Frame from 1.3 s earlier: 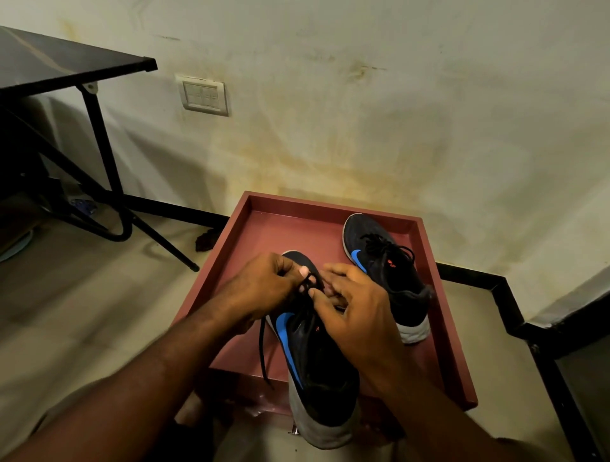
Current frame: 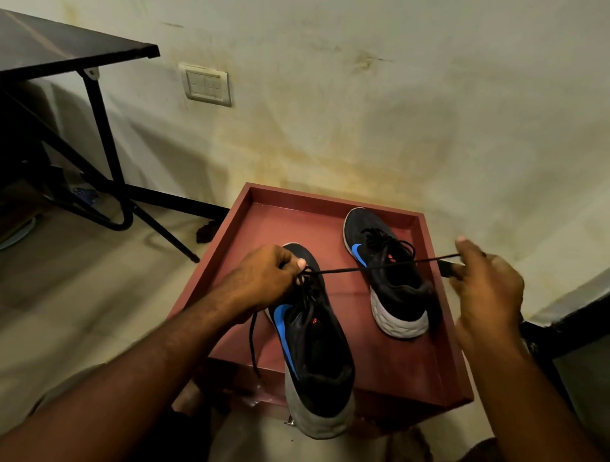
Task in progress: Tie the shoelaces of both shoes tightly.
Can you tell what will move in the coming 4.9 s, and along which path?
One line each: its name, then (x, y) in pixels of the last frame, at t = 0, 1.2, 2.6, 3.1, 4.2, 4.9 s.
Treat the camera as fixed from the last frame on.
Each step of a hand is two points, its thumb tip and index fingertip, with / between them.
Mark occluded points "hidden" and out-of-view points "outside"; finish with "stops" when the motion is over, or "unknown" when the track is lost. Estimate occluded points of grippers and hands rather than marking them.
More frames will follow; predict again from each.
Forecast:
black sneaker with blue swoosh: (314, 343) (314, 343) (314, 343) (312, 322) (299, 266) (304, 259)
black sneaker with blue swoosh: (386, 272) (386, 272) (386, 272) (386, 275) (352, 261) (359, 271)
black shoelace: (313, 275) (326, 281) (312, 302) (308, 229) stops
left hand: (303, 258)/(294, 285) (335, 278)/(315, 249) (285, 299)/(276, 305) (307, 314)/(295, 287) (320, 305)/(300, 235) (322, 301)/(302, 235)
right hand: (461, 242)/(461, 259) (339, 271)/(344, 266) (352, 307)/(356, 310) (389, 305)/(393, 297) (347, 313)/(363, 268) (341, 304)/(362, 260)

